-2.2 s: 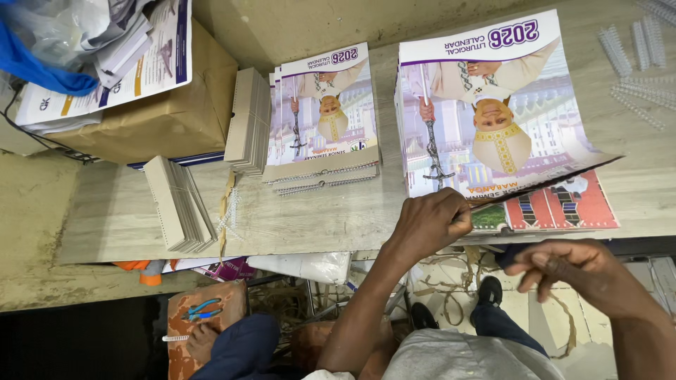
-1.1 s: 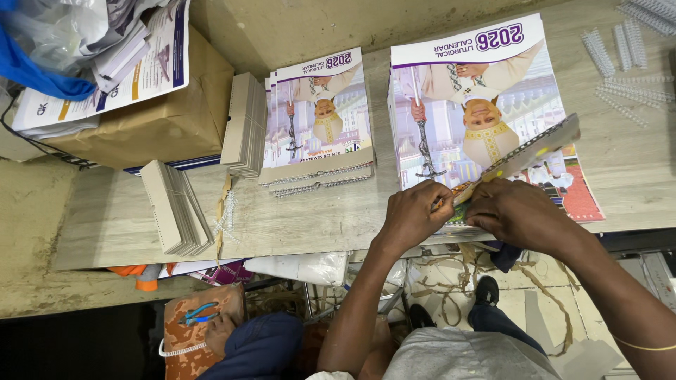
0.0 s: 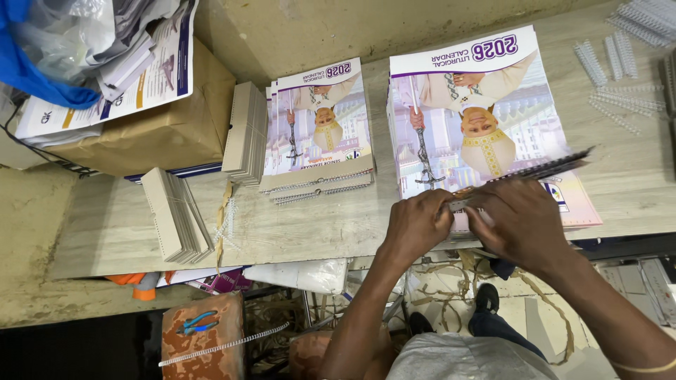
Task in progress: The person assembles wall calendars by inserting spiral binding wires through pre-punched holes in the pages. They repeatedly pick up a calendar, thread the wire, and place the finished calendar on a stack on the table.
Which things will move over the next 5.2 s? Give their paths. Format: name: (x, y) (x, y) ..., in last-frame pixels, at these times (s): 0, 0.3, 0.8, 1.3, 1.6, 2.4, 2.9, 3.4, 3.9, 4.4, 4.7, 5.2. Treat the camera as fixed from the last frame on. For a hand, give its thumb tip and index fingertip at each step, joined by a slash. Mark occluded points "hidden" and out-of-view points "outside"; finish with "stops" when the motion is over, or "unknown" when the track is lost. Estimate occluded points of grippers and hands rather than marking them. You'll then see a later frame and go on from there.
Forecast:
2026 liturgical calendar: (475, 118) (479, 126) (495, 94) (534, 73) (528, 75) (475, 168) (462, 165) stops
punched cardboard strip: hidden hidden hidden hidden hidden outside outside (526, 233) (504, 252) (504, 248) (503, 250) (495, 247)
white spiral binding wire: (614, 116) (614, 116) (614, 116) (614, 116) (614, 116) (614, 116) (614, 116) (614, 116) (614, 116) (614, 116) (611, 117) (535, 190)
left hand: (443, 215)/(453, 203) (439, 221)/(425, 187) (413, 134)/(416, 137) (444, 147)/(432, 141) (432, 160)/(425, 149) (423, 273)/(429, 291) (413, 278)/(417, 287) (418, 276)/(424, 292) (407, 280)/(420, 286) (409, 278)/(417, 287) (409, 280)/(418, 287) (408, 275)/(416, 281)
right hand: (468, 216)/(478, 211) (599, 117)/(519, 146) (582, 90)/(610, 113) (620, 125)/(625, 157) (597, 147)/(597, 175) outside outside (579, 251)/(536, 192) (566, 267)/(508, 212) (572, 266)/(543, 220) (612, 107)/(616, 99) (552, 207)/(536, 212)

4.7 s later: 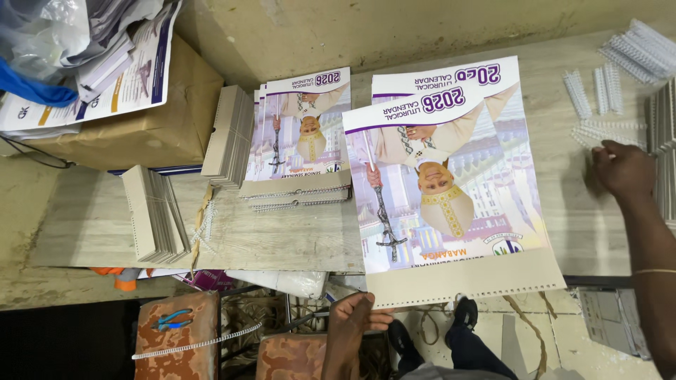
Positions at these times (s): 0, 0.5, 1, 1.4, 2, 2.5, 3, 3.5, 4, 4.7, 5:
2026 liturgical calendar: (439, 190) (435, 187) (429, 192) (428, 191) (433, 189) (431, 195) (430, 194) (425, 188) (423, 193) stops
punched cardboard strip: (465, 280) (457, 276) (465, 278) (467, 277) (469, 276) (464, 278) (452, 282) (439, 287) stops
white spiral binding wire: (591, 148) (508, 217) (409, 299) (410, 303) (422, 294) (414, 295) (403, 299) (387, 305) stops
white spiral binding wire: hidden hidden hidden hidden hidden hidden hidden (561, 162) (487, 300) stops
left hand: (372, 301)/(382, 307) (371, 295)/(380, 301) (377, 296)/(383, 302) (382, 299)/(391, 303) (389, 304)/(391, 298) (385, 300)/(384, 290) (402, 297)/(419, 316) (385, 300)/(391, 314) (424, 299)/(437, 309) (434, 298)/(450, 315) (437, 299)/(452, 312)
right hand: (591, 141)/(597, 131) (513, 245)/(496, 248) (413, 310)/(387, 306) (414, 320)/(400, 312) (425, 299)/(419, 315) (444, 291)/(439, 309) (556, 334)/(551, 349) (567, 177)/(569, 165) (482, 318)/(462, 303) (462, 314)/(461, 312) (461, 311)/(465, 310)

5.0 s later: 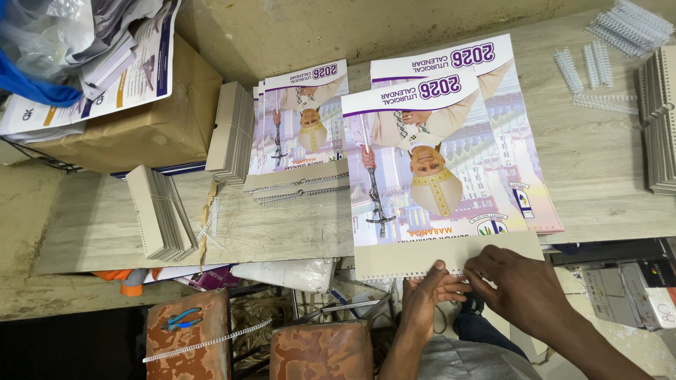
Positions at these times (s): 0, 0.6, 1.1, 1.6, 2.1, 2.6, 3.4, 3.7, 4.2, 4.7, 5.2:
2026 liturgical calendar: (429, 169) (425, 172) (429, 169) (432, 173) (300, 143) (302, 123) stops
punched cardboard strip: (448, 255) (441, 256) (441, 252) (448, 259) (305, 228) (297, 170) stops
white spiral binding wire: (399, 275) (396, 276) (395, 271) (401, 277) (264, 249) (270, 184) stops
white spiral binding wire: (492, 270) (491, 268) (487, 266) (496, 274) (344, 238) (323, 176) stops
left hand: (446, 270)/(461, 284) (457, 279)/(454, 293) (454, 271)/(460, 277) (418, 280)/(420, 286) (243, 243)/(229, 258) (265, 175)/(265, 186) (434, 246)/(434, 228) (427, 227)/(428, 225) (427, 243)/(427, 216) (425, 229)/(430, 209) (435, 227)/(426, 216)
right hand: (470, 280)/(474, 279) (478, 270)/(473, 292) (521, 264)/(515, 266) (501, 272)/(497, 296) (346, 238)/(336, 271) (331, 165)/(345, 168) (388, 316)/(381, 318) (454, 281)/(440, 275) (448, 236)/(456, 247) (444, 234)/(447, 241) (525, 113)/(516, 134)

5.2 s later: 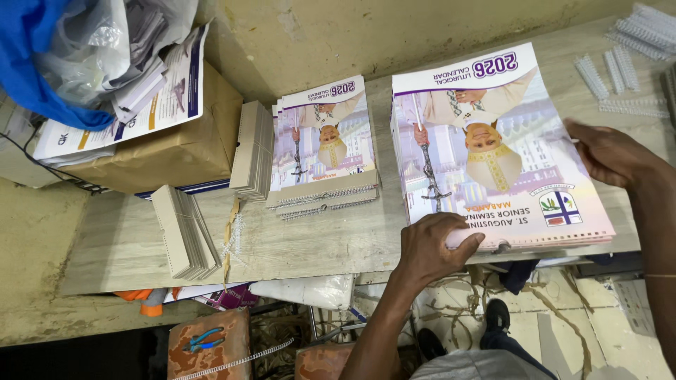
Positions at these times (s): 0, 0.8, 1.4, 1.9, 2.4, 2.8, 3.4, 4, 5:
2026 liturgical calendar: (486, 146) (526, 152) (478, 198) (474, 200) (479, 194) (477, 192) (483, 189) (486, 189) (477, 197)
punched cardboard strip: hidden hidden outside outside outside (589, 186) (529, 272) (523, 276) (516, 289)
left hand: (481, 244)/(467, 232) (455, 303)/(461, 312) (424, 312)/(438, 328) (423, 312)/(429, 324) (427, 304)/(435, 312) (425, 294)/(431, 304) (415, 299)/(428, 299) (422, 303)/(431, 306) (413, 314)/(418, 319)
right hand: (563, 125)/(554, 147) (630, 160)/(626, 136) outside outside outside outside (654, 285)/(634, 279) (649, 292)/(624, 285) (634, 122)/(639, 120)

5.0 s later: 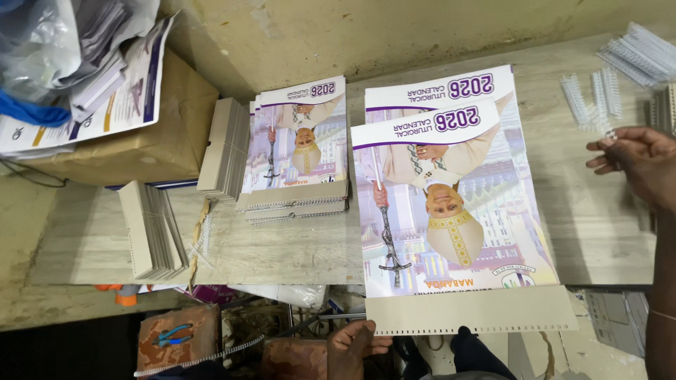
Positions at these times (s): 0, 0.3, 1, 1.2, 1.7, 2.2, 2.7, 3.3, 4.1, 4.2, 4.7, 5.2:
2026 liturgical calendar: (446, 209) (447, 209) (444, 209) (444, 214) (433, 225) (429, 228) (434, 222) (434, 223) (435, 211) (433, 208) (435, 216) (437, 218)
punched cardboard strip: (470, 310) (468, 308) (469, 303) (468, 306) (470, 311) (464, 311) (470, 307) (461, 309) (450, 302) (446, 302) (449, 305) (450, 308)
white spiral binding wire: (606, 135) (567, 169) (574, 164) (607, 166) (406, 338) (404, 335) (422, 327) (414, 325) (398, 320) (393, 318) (396, 322) (397, 325)
white spiral binding wire: hidden (555, 189) (555, 189) (555, 189) (555, 189) (555, 189) (555, 189) (555, 189) (556, 190) (548, 185) (506, 346) (501, 337)
left hand: (371, 328)/(377, 331) (369, 327)/(376, 326) (371, 324)/(378, 324) (373, 324)/(380, 327) (382, 323)/(388, 323) (377, 324)/(384, 331) (387, 332)/(389, 327) (382, 325)/(390, 316) (397, 318)/(410, 330) (391, 314)/(397, 329) (447, 315)/(458, 324) (448, 317)/(460, 328)
right hand: (604, 144)/(609, 141) (613, 172)/(609, 164) (575, 185)/(582, 178) (626, 190)/(604, 173) (398, 344)/(399, 340) (389, 338)/(395, 335) (408, 349)/(403, 352) (451, 318)/(445, 340) (554, 192)/(554, 187) (559, 201)/(565, 206) (484, 350)/(475, 349) (477, 335)/(476, 335)

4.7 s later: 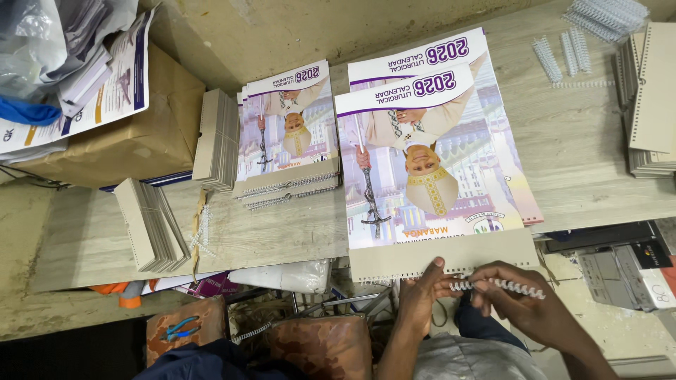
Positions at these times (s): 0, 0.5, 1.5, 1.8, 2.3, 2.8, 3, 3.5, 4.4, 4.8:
2026 liturgical calendar: (425, 169) (426, 171) (425, 168) (425, 169) (425, 172) (245, 150) (244, 114) (258, 133) (272, 136) (272, 136)
punched cardboard strip: (444, 255) (445, 258) (440, 256) (438, 252) (451, 258) (264, 224) (258, 178) (266, 181) (273, 182) (273, 182)
white spiral binding wire: (395, 278) (395, 280) (393, 276) (392, 275) (403, 281) (223, 248) (227, 197) (239, 196) (249, 196) (249, 196)
white spiral binding wire: (499, 286) (494, 279) (486, 267) (484, 264) (498, 270) (309, 236) (289, 185) (294, 180) (300, 183) (300, 183)
left hand: (443, 267)/(454, 278) (444, 268)/(456, 281) (453, 272)/(457, 275) (452, 271)/(456, 273) (399, 280)/(398, 289) (202, 253)/(216, 263) (221, 183)/(226, 199) (239, 183)/(221, 199) (419, 243)/(415, 228) (416, 240)/(406, 232)
right hand: (480, 294)/(471, 295) (472, 282)/(471, 283) (504, 268)/(499, 272) (517, 262)/(512, 263) (500, 263)/(488, 293) (316, 229)/(307, 266) (295, 176)/(294, 188) (296, 170)/(309, 179) (417, 298)/(407, 291) (429, 296)/(415, 284)

